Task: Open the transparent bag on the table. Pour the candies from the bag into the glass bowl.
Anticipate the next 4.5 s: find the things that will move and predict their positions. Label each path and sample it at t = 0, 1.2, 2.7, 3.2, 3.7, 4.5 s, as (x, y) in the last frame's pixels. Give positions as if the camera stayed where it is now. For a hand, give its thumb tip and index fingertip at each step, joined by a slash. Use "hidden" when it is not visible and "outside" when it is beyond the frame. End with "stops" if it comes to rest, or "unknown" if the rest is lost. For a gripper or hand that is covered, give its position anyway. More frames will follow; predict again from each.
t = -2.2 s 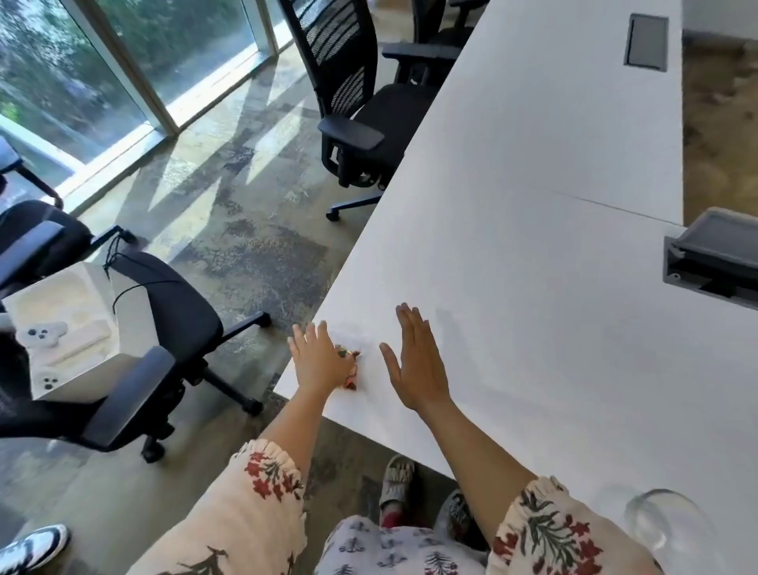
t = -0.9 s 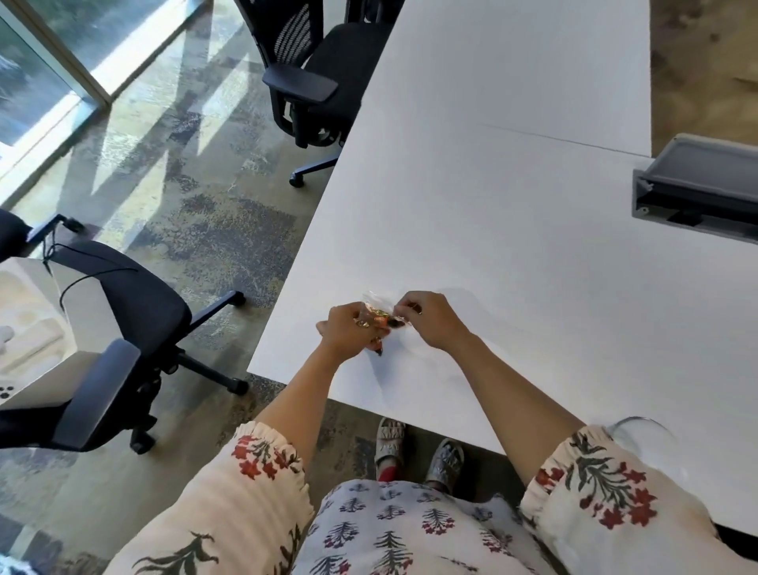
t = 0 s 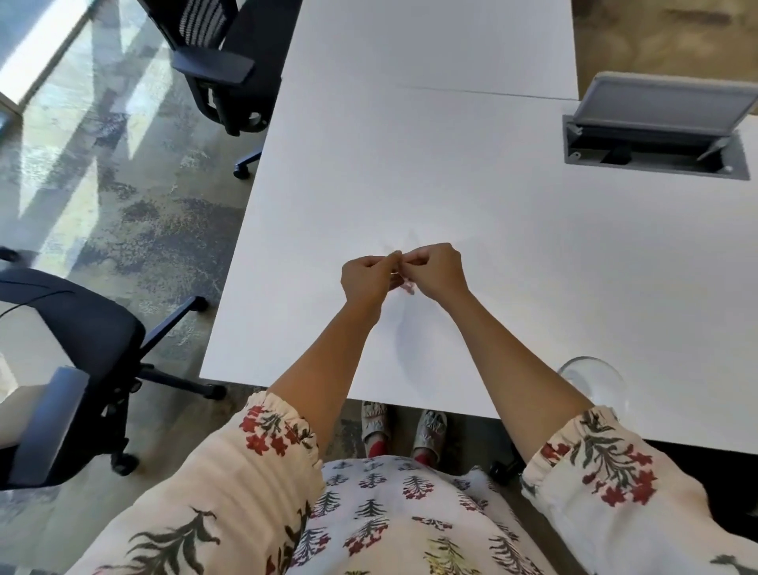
transparent plastic bag: (402, 268) (420, 277) (473, 287) (544, 301) (592, 329) (633, 406)
bunch of orange and gold wrapped candies: (403, 282) (422, 296) (466, 294) (531, 312) (592, 335) (640, 416)
left hand: (397, 260)/(398, 270) (422, 279)/(423, 287) (454, 274)/(454, 277) (533, 281)/(529, 290) (570, 318)/(571, 329) (558, 382)/(575, 369)
right hand: (400, 265)/(398, 267) (441, 273)/(439, 274) (505, 278)/(501, 285) (561, 280)/(513, 289) (594, 331)/(565, 329) (659, 408)/(637, 402)

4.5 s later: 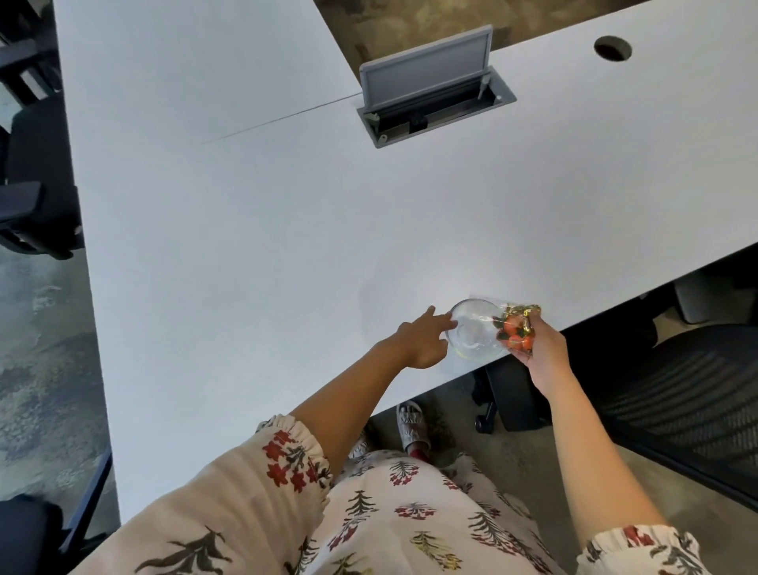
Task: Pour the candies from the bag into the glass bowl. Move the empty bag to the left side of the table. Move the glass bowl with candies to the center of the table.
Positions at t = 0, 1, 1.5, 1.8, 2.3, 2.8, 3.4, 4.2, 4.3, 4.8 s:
transparent plastic bag: (509, 322) (503, 304) (447, 275) (404, 287) (305, 310) (188, 402) (169, 425) (165, 433) stops
bunch of orange and gold wrapped candies: (515, 328) (473, 332) stops
left hand: (442, 338)/(453, 319) (446, 337)/(444, 319) (378, 271)/(398, 293) (372, 290)/(372, 295) (291, 329)/(280, 324) (171, 432)/(163, 434) (170, 436)/(142, 448) (389, 284)/(376, 269) (407, 282)/(398, 268) (420, 291)/(449, 297)
right hand: (527, 313)/(514, 317) (521, 287)/(505, 292) (480, 272)/(466, 269) (429, 283)/(416, 282) (391, 293)/(392, 285) (375, 305)/(378, 295) (371, 304)/(370, 295) (509, 291)/(491, 287) (522, 293)/(504, 288) (523, 316)/(495, 310)

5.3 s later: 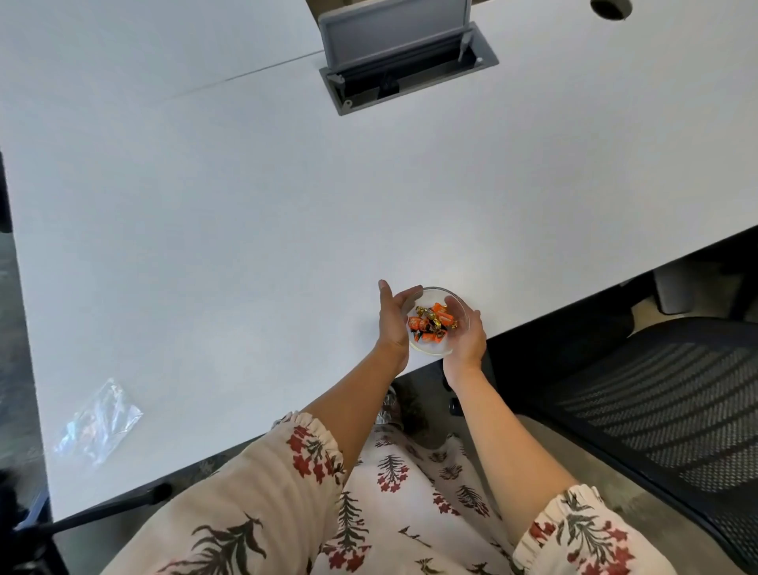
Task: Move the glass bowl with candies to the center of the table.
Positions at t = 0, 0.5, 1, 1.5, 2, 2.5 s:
bunch of orange and gold wrapped candies: (431, 322) (390, 296) (278, 255) (205, 234) (210, 242) (218, 242)
clear glass bowl: (435, 320) (393, 292) (278, 249) (200, 227) (207, 236) (214, 237)
left hand: (384, 283)/(425, 293) (329, 265)/(376, 263) (204, 236)/(261, 226) (131, 223)/(188, 212) (146, 234)/(192, 224) (156, 232)/(199, 228)
right hand: (469, 312)/(442, 301) (424, 278)/(401, 267) (313, 231)/(288, 223) (237, 205)/(206, 206) (240, 213)/(215, 216) (244, 213)/(224, 218)

